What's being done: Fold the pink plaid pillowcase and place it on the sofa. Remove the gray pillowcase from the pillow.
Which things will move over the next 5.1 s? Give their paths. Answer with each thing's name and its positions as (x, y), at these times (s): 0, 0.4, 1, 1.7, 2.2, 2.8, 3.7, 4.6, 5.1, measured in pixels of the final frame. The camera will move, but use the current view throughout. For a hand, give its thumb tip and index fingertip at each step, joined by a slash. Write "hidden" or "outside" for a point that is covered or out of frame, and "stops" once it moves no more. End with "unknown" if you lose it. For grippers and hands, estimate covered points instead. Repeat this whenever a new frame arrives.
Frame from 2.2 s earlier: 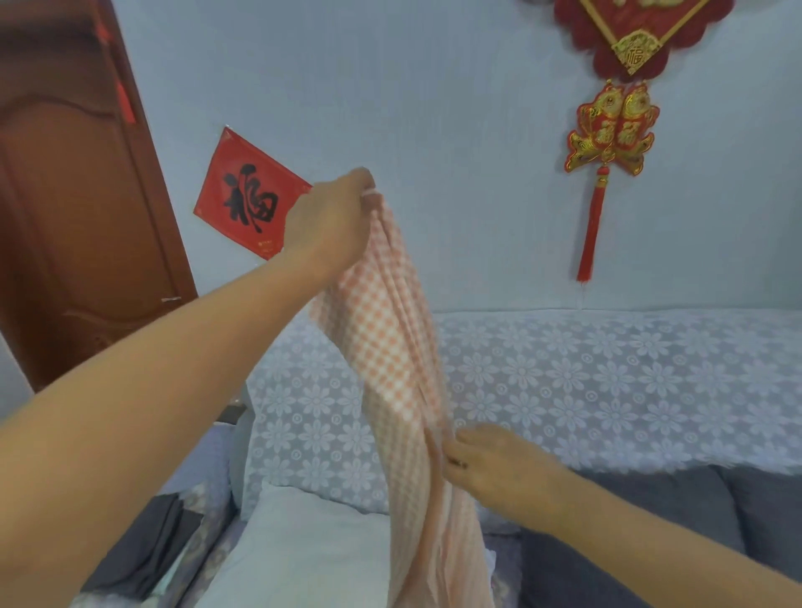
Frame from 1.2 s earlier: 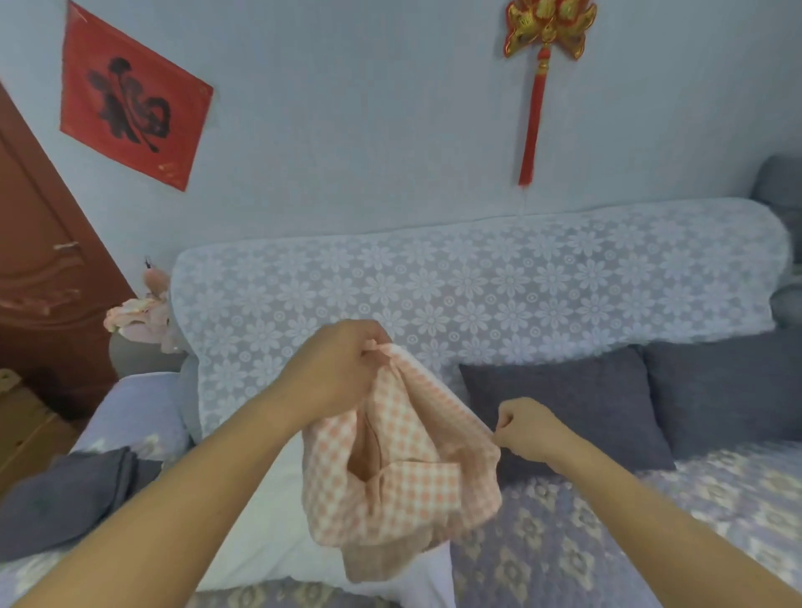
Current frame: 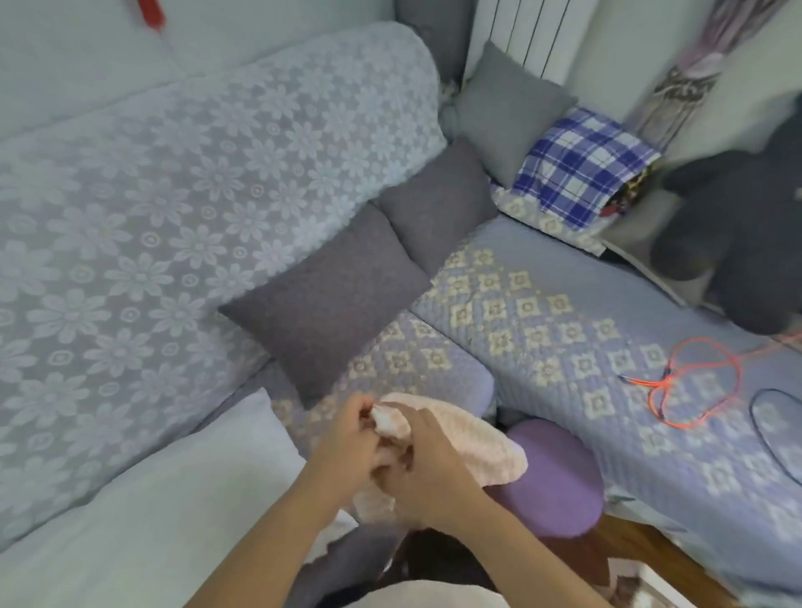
pink plaid pillowcase: (457, 439) (516, 308) (488, 311) stops
gray pillowcase: (328, 303) (328, 303) (328, 303) (351, 295) (413, 319) (283, 386) (169, 387) (236, 439) (310, 424)
left hand: (388, 428)/(394, 411) (437, 339)/(443, 332) (405, 316)/(407, 315) (333, 391)/(332, 388) (312, 350)/(297, 346) outside/(20, 448) (69, 318)/(76, 311) (178, 506)/(131, 474) (180, 473)/(179, 457)
right hand: (377, 467)/(378, 414) (547, 325)/(543, 317) (488, 281)/(481, 275) (329, 290)/(323, 271) (428, 314)/(410, 310) (296, 385)/(278, 384) (205, 238)/(212, 196) (276, 313)/(278, 284) (347, 390)/(351, 362)

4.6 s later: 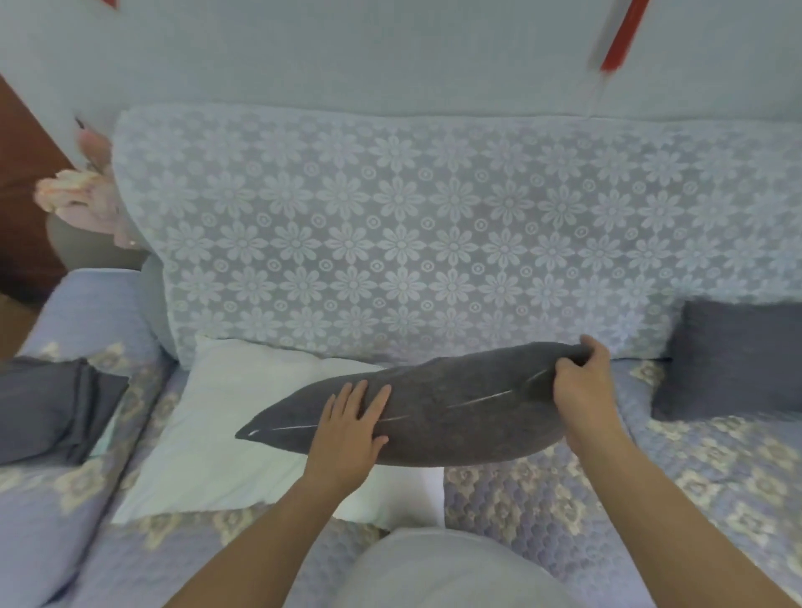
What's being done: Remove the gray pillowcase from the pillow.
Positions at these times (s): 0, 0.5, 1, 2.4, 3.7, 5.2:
gray pillowcase: (432, 411) (489, 453) (473, 488) (425, 471) (419, 495) (450, 535)
white pillow with red piping: hidden hidden hidden hidden (419, 452) (453, 460)
left hand: (387, 428)/(381, 380) (420, 415)/(424, 402) (467, 403)/(469, 411) (357, 380)/(354, 381) (382, 464)/(380, 468) (456, 479)/(448, 432)
right hand: (565, 357)/(580, 333) (557, 465)/(574, 442) (476, 417)/(476, 402) (516, 429)/(513, 431) (569, 393)/(568, 401) (466, 430)/(455, 439)

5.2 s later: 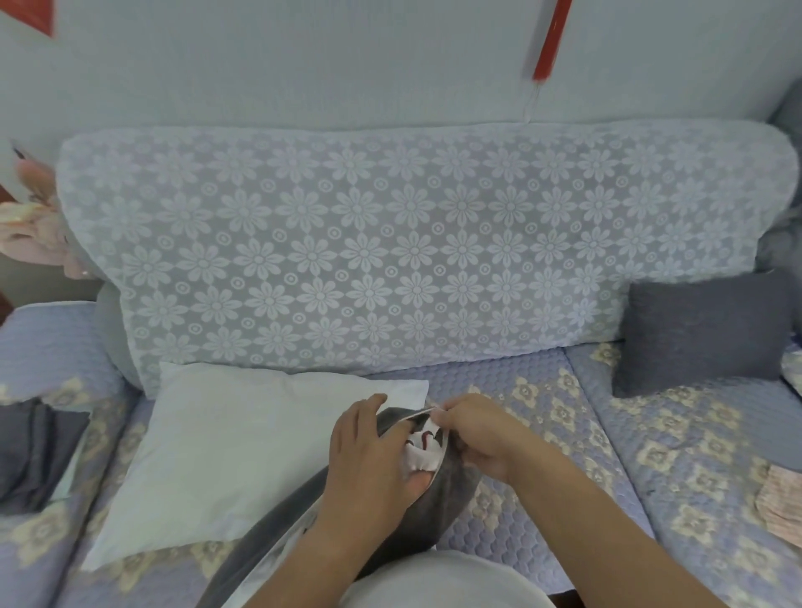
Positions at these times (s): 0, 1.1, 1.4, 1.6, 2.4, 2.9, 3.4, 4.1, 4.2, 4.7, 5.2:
gray pillowcase: (420, 514) (416, 508) (447, 486) (450, 484) (416, 487) (459, 494) (432, 508) (462, 495) (466, 488) (483, 525) (422, 480)
white pillow with red piping: (422, 449) (353, 500) (385, 497) (379, 490) (333, 410) (364, 457) (349, 456) (323, 474) (326, 468) (418, 429) (453, 371)
left hand: (426, 465)/(416, 423) (323, 439)/(324, 448) (356, 457)/(362, 465) (337, 431)/(342, 439) (413, 420)/(387, 395) (442, 434)/(420, 437) (378, 436)/(373, 380) (331, 361)/(301, 395) (353, 359)/(323, 389) (333, 380)/(286, 350) (445, 339)/(438, 356)
right hand: (433, 419)/(424, 429) (404, 431)/(408, 396) (468, 405)/(462, 400) (472, 404)/(449, 387) (443, 384)/(449, 387) (498, 384)/(497, 372) (454, 415)/(442, 415) (492, 447)/(492, 432) (469, 425)/(476, 370) (528, 354)/(519, 359) (543, 264)/(564, 220)

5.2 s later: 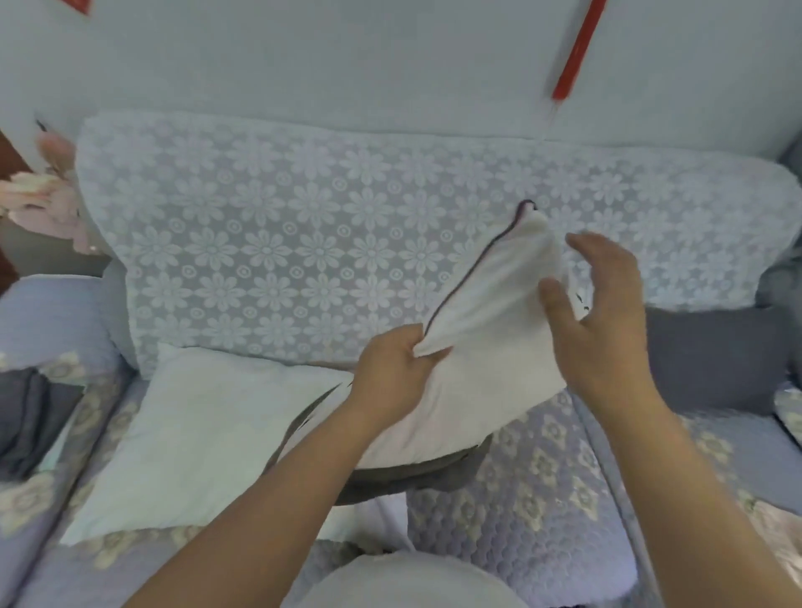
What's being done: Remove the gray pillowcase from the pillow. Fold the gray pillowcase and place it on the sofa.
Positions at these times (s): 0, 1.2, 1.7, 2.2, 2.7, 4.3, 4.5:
gray pillowcase: (414, 479) (497, 477) (518, 440) (528, 418) (489, 407) (434, 369) (570, 322)
white pillow with red piping: (451, 376) (598, 468) (589, 386) (597, 423) (604, 388) (391, 365) (391, 365)
left hand: (447, 342)/(439, 359) (485, 520)/(483, 525) (481, 379)/(470, 379) (497, 385)/(509, 404) (501, 349)/(465, 356) (445, 290)/(490, 298) (562, 212)/(591, 250)
right hand: (550, 276)/(574, 235) (534, 521)/(526, 533) (520, 395)/(526, 396) (559, 420)/(547, 397) (629, 338)/(629, 328) (468, 333)/(449, 264) (589, 303)/(575, 299)

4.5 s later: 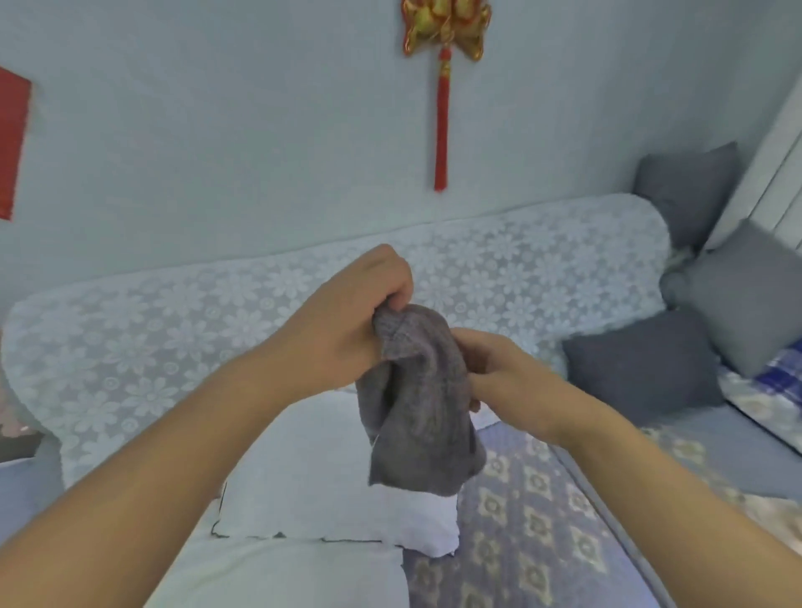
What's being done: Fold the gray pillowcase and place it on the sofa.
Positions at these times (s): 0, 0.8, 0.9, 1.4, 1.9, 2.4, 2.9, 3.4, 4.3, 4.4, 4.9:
gray pillowcase: (420, 401) (750, 398) (727, 389) (606, 339) (605, 415) (585, 433) (553, 480) (562, 493) (646, 479) (637, 477) (608, 480)
left hand: (390, 314)/(403, 345) (614, 310)/(626, 308) (568, 313)/(579, 307) (525, 238)/(528, 263) (477, 444)/(486, 442) (398, 532)/(399, 539) (419, 414)/(427, 404) (571, 384)/(566, 390) (621, 380)/(598, 386) (613, 370)/(593, 378) (604, 370)/(595, 374)
right hand: (435, 379)/(426, 378) (705, 222)/(704, 236) (722, 218)/(718, 234) (730, 257)/(723, 260) (655, 246)/(646, 262) (683, 304)/(665, 307) (678, 410)/(658, 397) (575, 393)/(575, 416) (612, 355)/(617, 361) (615, 348)/(617, 361) (614, 363)/(609, 376)

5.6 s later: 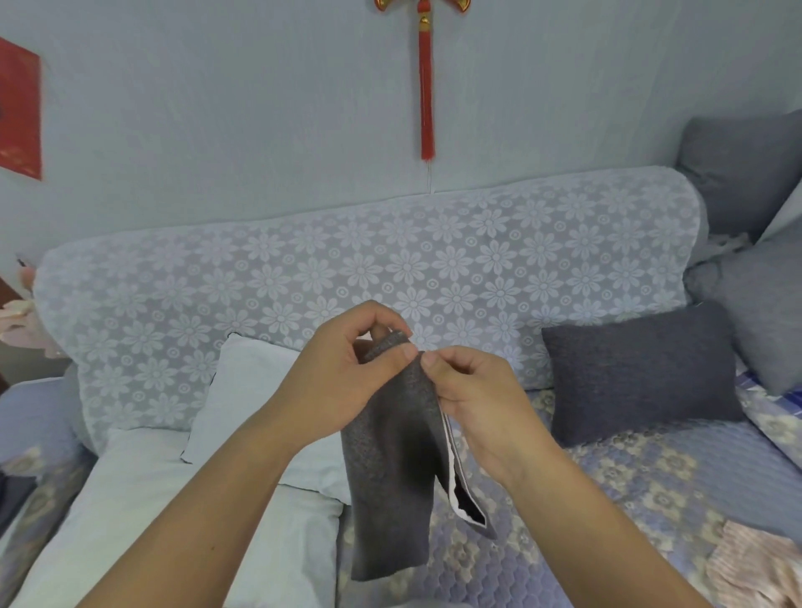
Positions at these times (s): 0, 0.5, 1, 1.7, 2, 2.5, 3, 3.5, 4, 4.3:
gray pillowcase: (401, 458) (414, 470) (414, 484) (401, 452) (426, 448) (485, 511) (409, 448) (483, 470) (425, 556) (650, 541)
left hand: (412, 348)/(412, 342) (386, 340)/(396, 352) (380, 333)/(388, 344) (327, 316)/(338, 318) (263, 353)/(280, 341) (424, 382)/(430, 383) (399, 388)/(399, 398) (358, 451)/(364, 446) (463, 476)/(467, 508) (485, 459)/(484, 482)
right hand: (423, 358)/(410, 365) (426, 364)/(423, 383) (429, 370)/(433, 388) (503, 433)/(512, 433) (552, 401)/(560, 419) (485, 391)/(494, 408) (567, 388)/(571, 410) (592, 328)/(588, 326) (502, 543)/(483, 528) (799, 584)/(777, 543)

